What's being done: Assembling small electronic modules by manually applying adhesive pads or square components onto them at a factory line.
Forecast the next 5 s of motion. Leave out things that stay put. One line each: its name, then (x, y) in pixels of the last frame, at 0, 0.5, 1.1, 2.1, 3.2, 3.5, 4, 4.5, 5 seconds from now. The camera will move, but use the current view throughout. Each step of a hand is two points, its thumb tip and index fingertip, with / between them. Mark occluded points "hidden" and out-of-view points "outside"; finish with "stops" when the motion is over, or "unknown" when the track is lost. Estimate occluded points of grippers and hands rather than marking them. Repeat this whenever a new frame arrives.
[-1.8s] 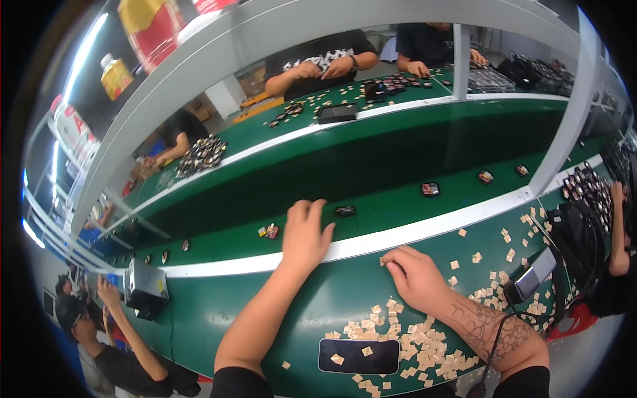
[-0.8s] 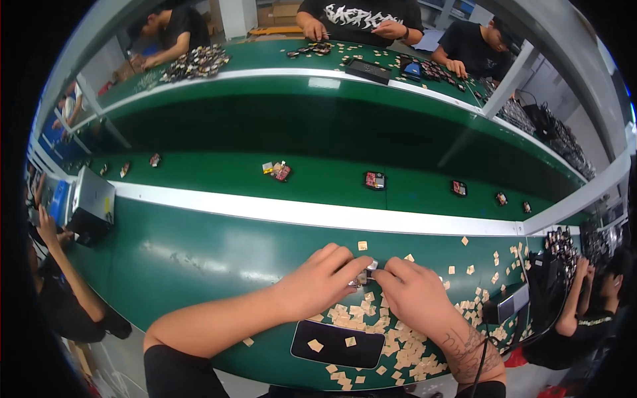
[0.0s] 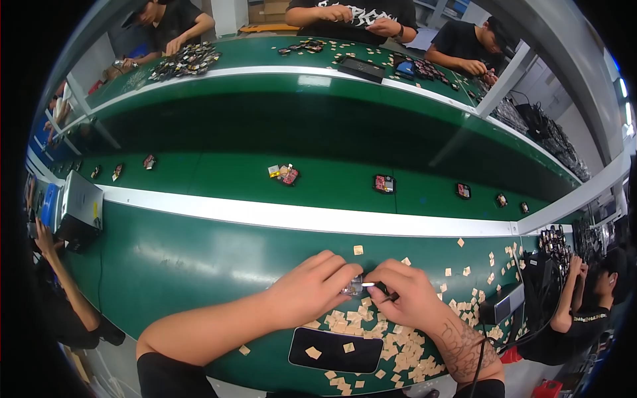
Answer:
black metal tweezers: (383, 290) (377, 295) (386, 286) (385, 285) (368, 288) (374, 278) (389, 258) (392, 247) (395, 237)
small black and red electronic module: (353, 287) (360, 289) (365, 285) (364, 282) (374, 318) (389, 320) (345, 203) (368, 176) (368, 176)
small black and red electronic module: (287, 175) (287, 175) (287, 175) (287, 175) (287, 175) (287, 175) (287, 175) (388, 187) (400, 264)
left hand: (347, 300)/(360, 271) (345, 303)/(356, 277) (344, 304)/(353, 287) (341, 305)/(354, 290) (347, 299)/(348, 285) (348, 293)/(351, 276) (319, 190)/(315, 182) (356, 190)/(373, 166) (355, 256)/(375, 234)
right hand: (373, 289)/(366, 281) (366, 291)/(363, 283) (375, 288)/(371, 278) (374, 289)/(367, 277) (361, 289)/(361, 284) (366, 277)/(365, 268) (374, 263)/(385, 248) (381, 257)/(382, 260) (404, 244)/(397, 234)

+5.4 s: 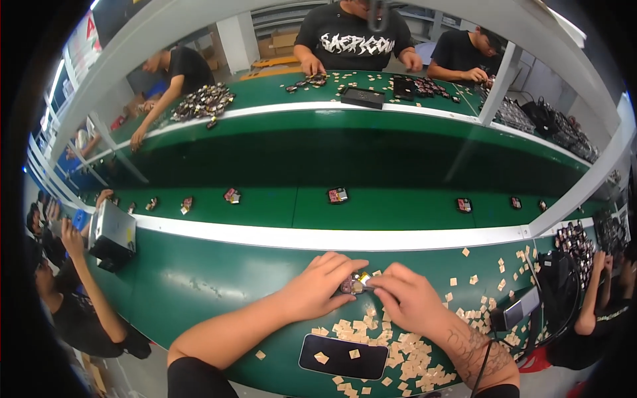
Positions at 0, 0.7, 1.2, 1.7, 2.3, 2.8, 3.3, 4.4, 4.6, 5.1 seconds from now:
black metal tweezers: (373, 289) (373, 292) (386, 288) (389, 294) (379, 299) (382, 300) (379, 301) (387, 265) (383, 272) (371, 291)
small black and red electronic module: (354, 284) (354, 285) (353, 284) (358, 290) (354, 292) (345, 291) (348, 291) (348, 206) stops
small black and red electronic module: (232, 196) (232, 196) (232, 196) (232, 196) (232, 196) (232, 196) (232, 196) (292, 197) (303, 197) (362, 287)
left hand: (351, 301)/(365, 264) (353, 301)/(365, 268) (355, 302)/(363, 273) (354, 308)/(363, 291) (353, 310)/(357, 297) (356, 309)/(361, 291) (357, 312)/(358, 290) (313, 203)/(319, 186) (302, 206)/(307, 183) (361, 302)/(371, 269)
right hand: (382, 289)/(374, 279) (381, 297)/(375, 289) (380, 296)/(377, 283) (378, 297)/(371, 283) (376, 301)/(368, 287) (369, 302)/(367, 291) (369, 301)/(364, 292) (388, 273)/(386, 269) (388, 273)/(385, 271) (378, 298)/(373, 290)

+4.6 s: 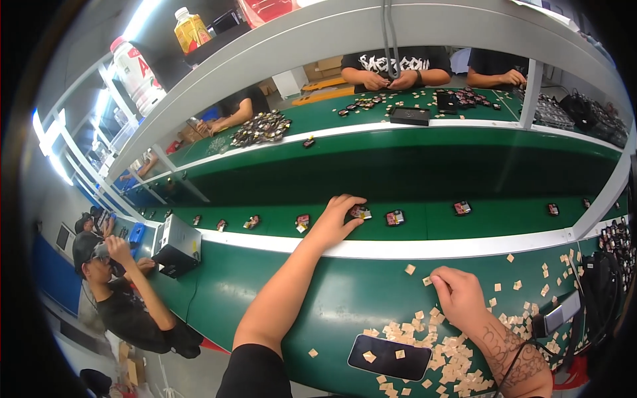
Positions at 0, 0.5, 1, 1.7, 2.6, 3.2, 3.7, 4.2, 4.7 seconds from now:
black metal tweezers: (432, 279) (420, 297) (425, 296) (434, 303) (433, 295) (424, 298) (433, 300) (430, 301) (417, 291)
small black and red electronic module: (360, 212) (407, 284) (392, 280) (397, 283) (427, 283) (412, 281) (412, 285) (408, 286) (429, 284)
left hand: (360, 221)/(364, 200) (411, 307)/(421, 276) (413, 310)/(423, 286) (405, 310)/(417, 286) (398, 312)/(406, 302) (404, 312)/(409, 300) (407, 313)/(413, 296) (405, 315)/(413, 294) (397, 300)/(403, 282)
right hand: (436, 280)/(433, 278) (426, 303)/(422, 296) (433, 308)/(430, 297) (428, 306)/(422, 292) (425, 300)/(421, 291) (421, 302)/(416, 291) (423, 302)/(421, 292) (421, 303)/(419, 294) (410, 294)/(413, 285)

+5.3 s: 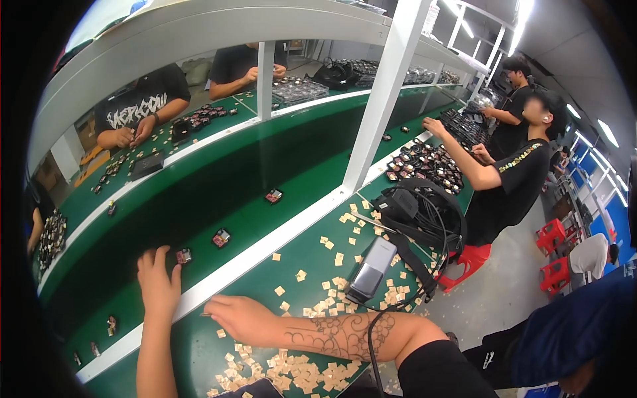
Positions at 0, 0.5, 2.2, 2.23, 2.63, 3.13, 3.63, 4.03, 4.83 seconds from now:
black metal tweezers: (215, 325) (214, 315) (237, 333) (238, 333) (229, 340) (237, 337) (237, 339) (227, 333) (210, 312)
small black and red electronic module: (142, 302) (157, 291) (208, 348) (209, 348) (210, 348) (207, 352) (205, 354) (200, 348) (186, 264)
small black and red electronic module: (111, 325) (111, 325) (111, 325) (111, 325) (111, 325) (111, 325) (111, 325) (111, 325) (158, 332)
left hand: (173, 272)/(164, 250) (166, 302)/(157, 280) (231, 361)/(221, 347) (231, 361)/(222, 349) (233, 361)/(223, 348) (230, 361)/(216, 347) (230, 361)/(214, 346) (226, 358)/(209, 345) (171, 282)/(160, 261)
right hand: (214, 318)/(208, 313) (221, 318)/(211, 313) (236, 340)/(222, 332) (237, 340)/(223, 333) (234, 343)/(223, 336) (232, 345)/(222, 336) (230, 345)/(223, 340) (220, 340)/(214, 331) (218, 316)/(213, 313)

